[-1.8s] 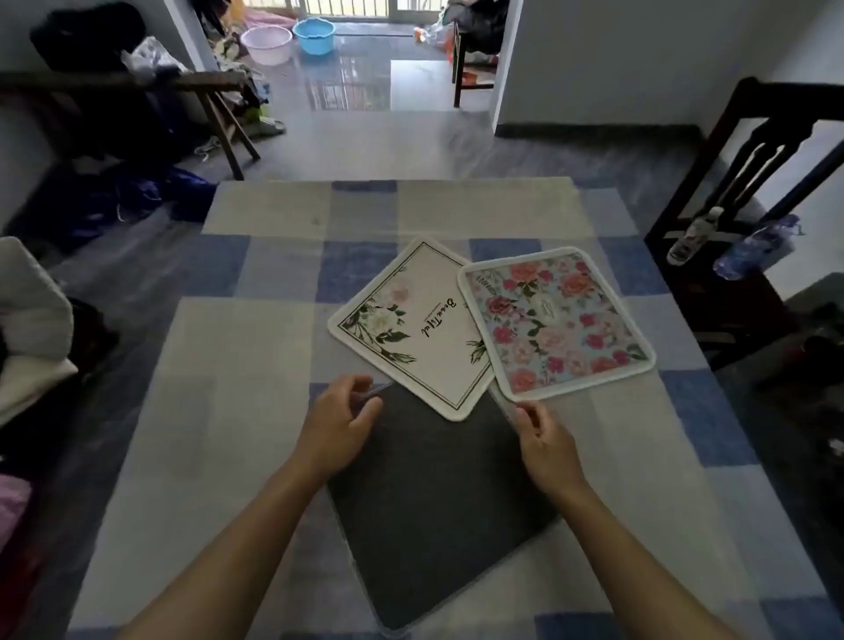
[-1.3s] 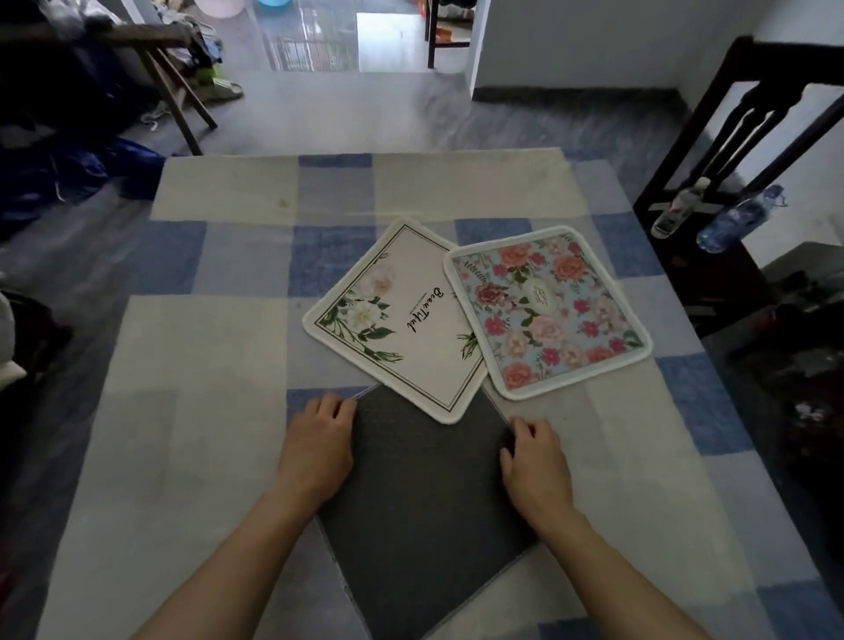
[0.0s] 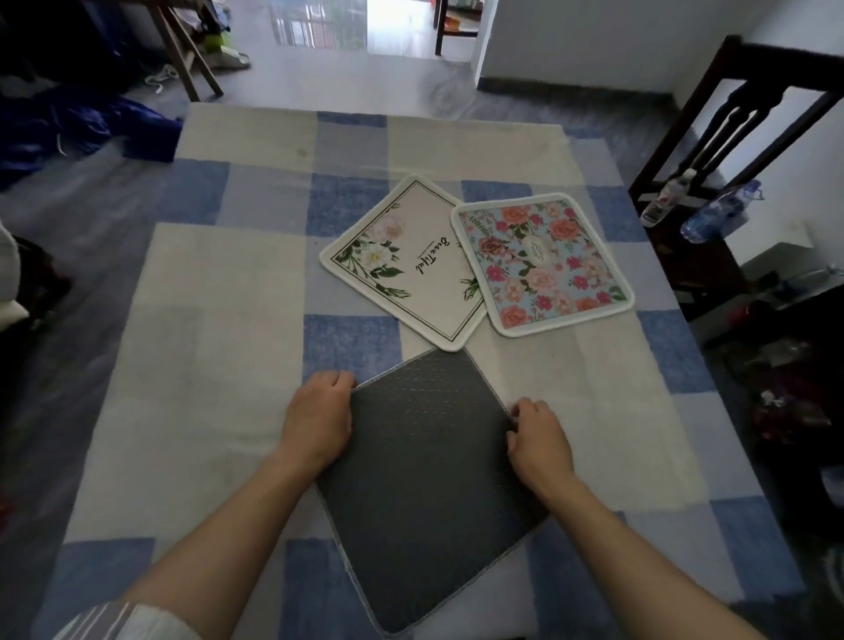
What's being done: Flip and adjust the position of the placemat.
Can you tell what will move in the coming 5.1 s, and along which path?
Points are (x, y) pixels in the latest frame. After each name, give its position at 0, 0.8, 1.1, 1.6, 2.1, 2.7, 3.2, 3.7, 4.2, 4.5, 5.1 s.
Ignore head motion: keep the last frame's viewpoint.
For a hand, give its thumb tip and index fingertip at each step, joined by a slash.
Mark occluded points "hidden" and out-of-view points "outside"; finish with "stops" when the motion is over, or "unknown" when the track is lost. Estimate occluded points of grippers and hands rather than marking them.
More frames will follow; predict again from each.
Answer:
wildflower placemat with dark backing: (425, 472) (427, 472) (429, 471) (411, 341) (401, 443) (424, 477) (434, 492) (425, 477) stops
left hand: (342, 405)/(350, 392) (324, 419)/(320, 408) (327, 416)/(329, 408) (308, 306)/(307, 298) (319, 504)/(317, 499) (355, 606)/(356, 597) outside/(385, 637) (366, 512)/(363, 485) (393, 424)/(393, 407) (400, 416)/(401, 402) (395, 399)/(397, 381)
right hand: (513, 429)/(515, 417) (416, 370)/(407, 360) (432, 362)/(428, 359) (502, 280)/(499, 276) (481, 470)/(480, 470) (506, 562)/(506, 562) (533, 576)/(526, 569) (507, 506)/(504, 468) (496, 498)/(511, 476) (498, 533)/(513, 537) (465, 571)/(471, 587)

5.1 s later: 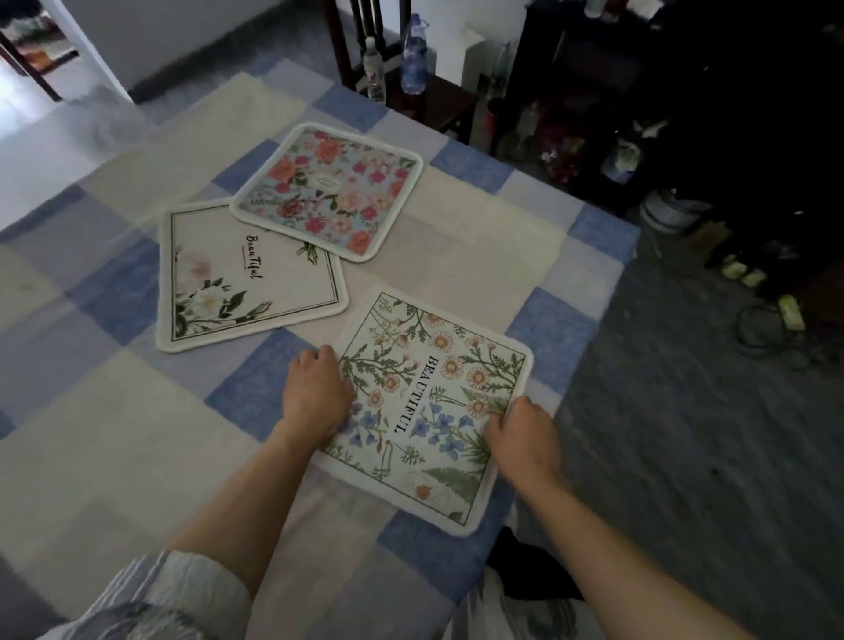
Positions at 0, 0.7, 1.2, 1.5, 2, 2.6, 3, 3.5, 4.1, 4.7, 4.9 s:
wildflower placemat with dark backing: (417, 397) (407, 402) (441, 359) (463, 349) (463, 350) (457, 353) (457, 353) (455, 353) (444, 348) (466, 353) (464, 355)
left hand: (343, 376)/(331, 364) (308, 372)/(311, 374) (360, 408)/(362, 405) (418, 427)/(422, 427) (405, 372)/(388, 369) (390, 332)/(379, 322) (398, 323)/(388, 320) (389, 321)/(387, 318) (385, 371)/(368, 373) (447, 406)/(428, 429) (444, 411)/(426, 425)
right hand: (494, 415)/(506, 419) (504, 411)/(504, 420) (499, 295)/(506, 297) (492, 270)/(494, 271) (499, 320)/(479, 286) (528, 376)/(537, 357) (504, 381)/(541, 351) (513, 368)/(528, 362) (490, 327)/(499, 296) (478, 302)/(465, 275) (483, 308)/(463, 275)

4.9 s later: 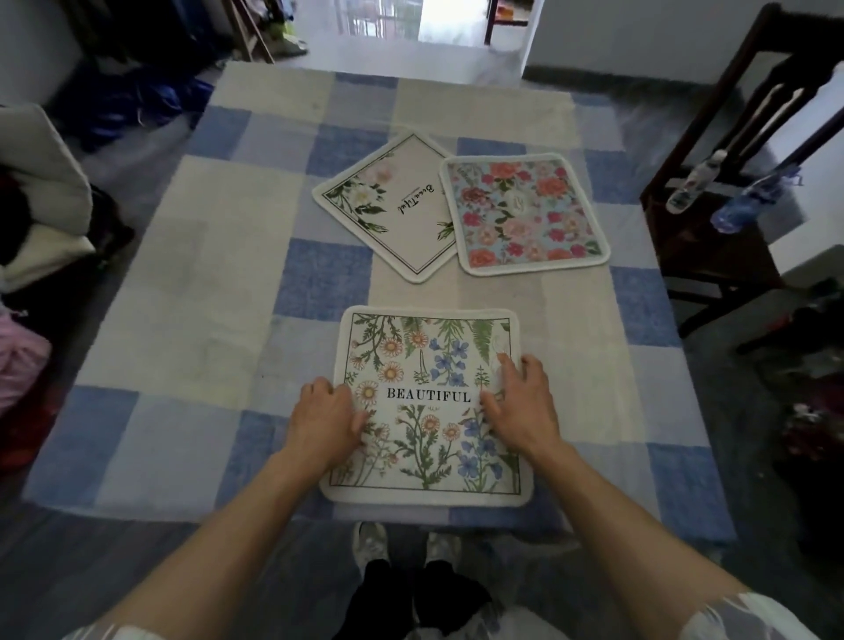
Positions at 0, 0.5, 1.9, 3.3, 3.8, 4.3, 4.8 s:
wildflower placemat with dark backing: (429, 396) (428, 394) (411, 397) (397, 394) stops
left hand: (364, 404)/(348, 397) (359, 391)/(347, 366) (319, 381)/(323, 364) (306, 388)/(298, 393) (306, 386)/(298, 391) (316, 397)/(313, 382) (318, 403)/(312, 391)
right hand: (484, 388)/(507, 353) (488, 408)/(513, 381) (509, 408)/(508, 390) (490, 421)/(492, 404) stops

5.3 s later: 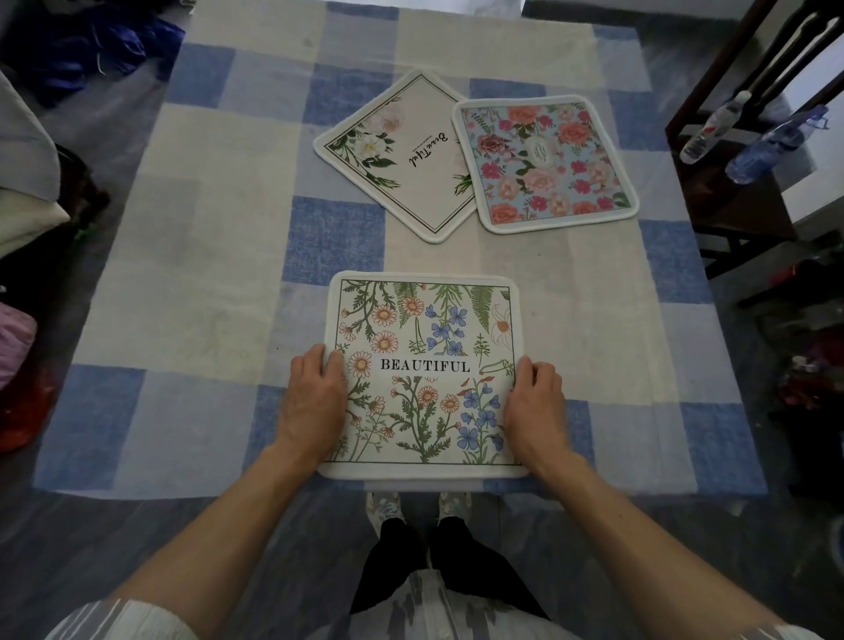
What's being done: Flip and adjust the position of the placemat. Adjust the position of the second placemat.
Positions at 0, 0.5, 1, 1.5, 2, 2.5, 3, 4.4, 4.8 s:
left hand: (341, 385)/(333, 361) (338, 389)/(333, 366) (343, 374)/(337, 360) (343, 377)/(333, 357) (352, 329)/(332, 298) (356, 347)/(331, 300) (192, 463)/(179, 409) outside outside
right hand: (508, 397)/(524, 361) (506, 400)/(523, 363) (516, 389)/(522, 372) (512, 392)/(519, 373) (517, 341)/(537, 312) (590, 341)/(603, 305) (521, 451)/(533, 389) outside outside

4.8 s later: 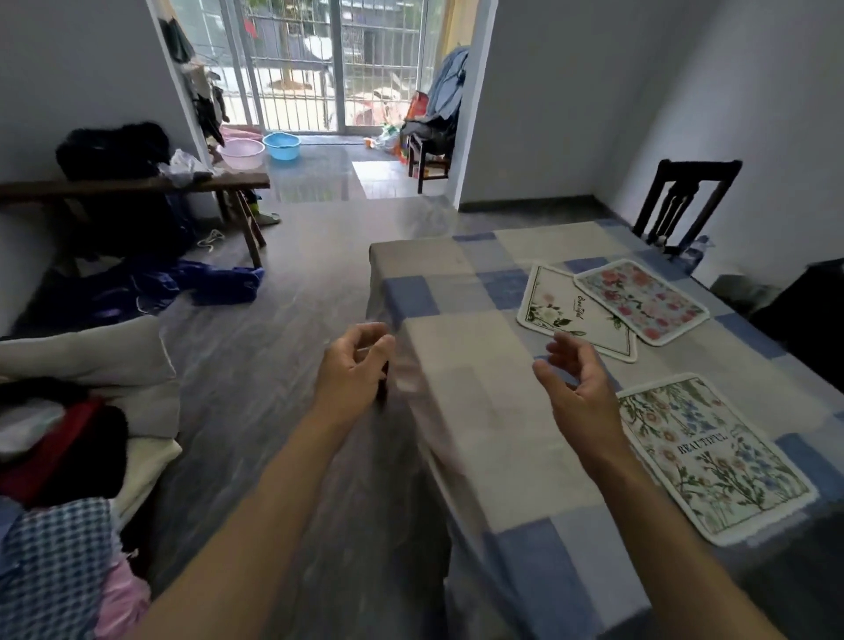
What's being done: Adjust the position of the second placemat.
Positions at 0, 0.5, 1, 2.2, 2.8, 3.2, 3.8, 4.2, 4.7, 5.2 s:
left hand: (387, 336)/(390, 326) (326, 278)/(333, 275) (374, 192)/(381, 194) (527, 182)/(532, 184) (556, 202)/(558, 203) (561, 225)/(564, 226) (557, 256)/(559, 256) (546, 265)/(547, 264) (541, 264)/(544, 266) (530, 257)/(535, 261)
right hand: (538, 360)/(552, 332) (460, 297)/(472, 279) (466, 240)/(479, 232) (567, 240)/(585, 243) (590, 242)/(606, 241) (607, 262)/(620, 263) (618, 305)/(627, 317) (611, 332)/(626, 343) (623, 352)/(627, 349) (618, 351)/(613, 348)

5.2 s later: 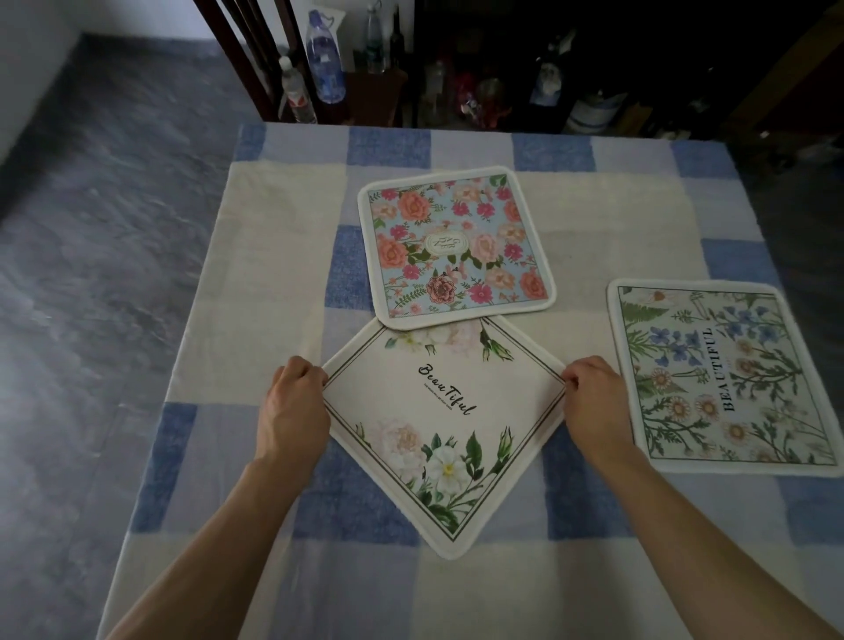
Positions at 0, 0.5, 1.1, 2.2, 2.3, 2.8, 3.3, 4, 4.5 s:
cream placemat with white roses: (444, 393) (456, 490) (522, 626) (513, 617) (513, 615) (518, 631) (517, 636) (514, 621) (513, 621)
left hand: (310, 398)/(320, 387) (307, 471)/(318, 467) (326, 636)/(346, 623) outside/(371, 601) outside/(372, 597) outside/(367, 621) (415, 613)/(405, 564) (441, 557)/(444, 520) (430, 524)/(434, 520)
right hand: (587, 391)/(568, 386) (631, 498)/(610, 486) (721, 639)/(695, 620) outside/(651, 621) outside/(651, 613) outside outside outside outside

